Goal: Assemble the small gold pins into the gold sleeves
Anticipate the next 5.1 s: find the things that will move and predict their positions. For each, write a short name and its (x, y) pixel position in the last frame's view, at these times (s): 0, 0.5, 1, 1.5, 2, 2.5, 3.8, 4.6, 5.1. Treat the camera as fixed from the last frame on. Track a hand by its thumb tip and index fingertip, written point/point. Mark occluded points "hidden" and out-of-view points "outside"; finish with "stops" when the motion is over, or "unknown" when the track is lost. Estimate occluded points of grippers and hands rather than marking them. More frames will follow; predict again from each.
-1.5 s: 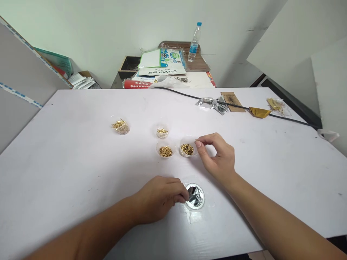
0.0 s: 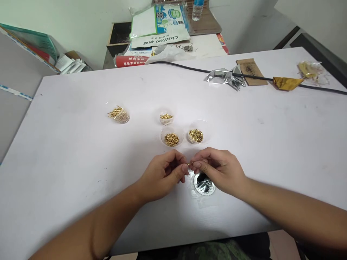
small gold sleeve: (191, 165) (190, 167) (191, 169) (190, 169) (190, 168) (190, 169) (188, 166) (198, 171) (193, 168)
left hand: (188, 166)/(185, 169) (188, 171)/(183, 171) (189, 172)/(184, 173) (189, 174)/(185, 173) (187, 173)/(186, 174) (184, 173)/(185, 175) (182, 170)/(183, 172) stops
right hand: (194, 162)/(194, 164) (193, 165)/(193, 165) (191, 167)/(194, 169) (191, 168)/(194, 170) (193, 166)/(193, 169) (195, 166)/(194, 172) (190, 168)/(191, 168) (196, 167)/(195, 170) (195, 168)/(190, 167)

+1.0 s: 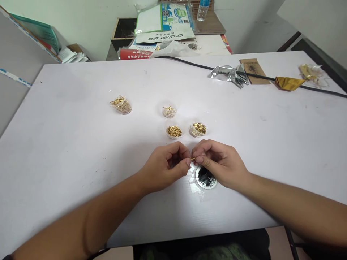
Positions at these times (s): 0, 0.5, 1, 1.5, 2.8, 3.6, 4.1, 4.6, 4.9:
small gold sleeve: (194, 159) (193, 159) (193, 159) (193, 159) (191, 156) (201, 159) (197, 157) stops
left hand: (191, 162)/(187, 163) (191, 164)/(187, 164) (189, 164)/(188, 165) (187, 163)/(187, 165) (185, 160)/(186, 162) (188, 159)/(187, 159) stops

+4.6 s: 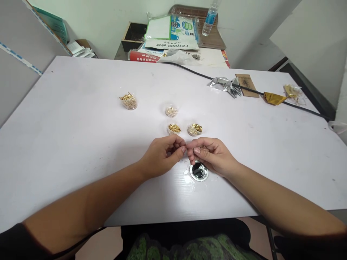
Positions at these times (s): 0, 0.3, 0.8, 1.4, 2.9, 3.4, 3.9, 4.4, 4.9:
right hand: (195, 151)/(189, 147) (195, 151)/(190, 147) (196, 152)/(191, 148) (197, 151)/(192, 147) (195, 151)/(195, 150) (195, 153)/(195, 151) (195, 153)/(195, 151) (193, 152)/(193, 151) (192, 152)/(191, 151)

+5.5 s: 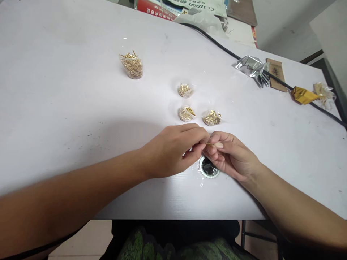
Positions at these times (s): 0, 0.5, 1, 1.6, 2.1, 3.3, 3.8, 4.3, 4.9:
left hand: (199, 144)/(200, 150) (199, 143)/(200, 149) (198, 145)/(202, 147) (200, 144)/(201, 147) (199, 145)/(202, 148) (219, 84)/(213, 88) (188, 81)/(187, 86) (186, 78)/(183, 85) (190, 80)/(190, 88)
right hand: (214, 144)/(212, 142) (214, 145)/(212, 143) (214, 145)/(212, 144) (211, 144)/(211, 142) (212, 145)/(215, 144) (215, 145)/(208, 147) (209, 144)/(200, 141) stops

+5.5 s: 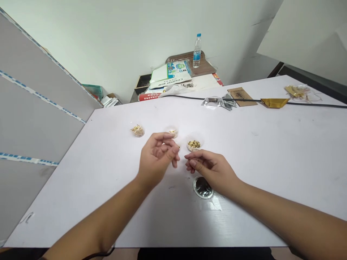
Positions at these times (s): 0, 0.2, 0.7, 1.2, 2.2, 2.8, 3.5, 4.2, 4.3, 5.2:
small pale gold pin: (179, 146) (184, 159) (186, 162) (187, 163) stops
left hand: (179, 148)/(173, 142) (184, 162)/(181, 155) (185, 167)/(184, 161) (183, 167)/(188, 164) (186, 167)/(185, 167) (185, 169)/(185, 172) (183, 169)/(183, 172) stops
right hand: (190, 161)/(185, 159) (188, 162)/(185, 165) (186, 161)/(186, 168) (189, 164)/(188, 168) (190, 164)/(190, 168) (190, 164)/(191, 167) (191, 167)/(189, 169) (191, 167)/(190, 170) (191, 167)/(190, 170) (194, 167)/(192, 169)

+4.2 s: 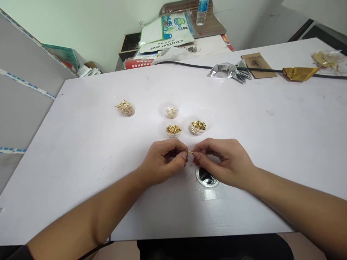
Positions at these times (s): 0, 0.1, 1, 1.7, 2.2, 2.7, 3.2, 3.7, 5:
right hand: (196, 155)/(194, 158) (196, 154)/(194, 157) (200, 154)/(196, 157) (200, 153)/(199, 160) (198, 154)/(196, 158) (199, 154)/(199, 160) (198, 155)/(203, 162) (198, 154)/(198, 162) (194, 153)/(194, 163)

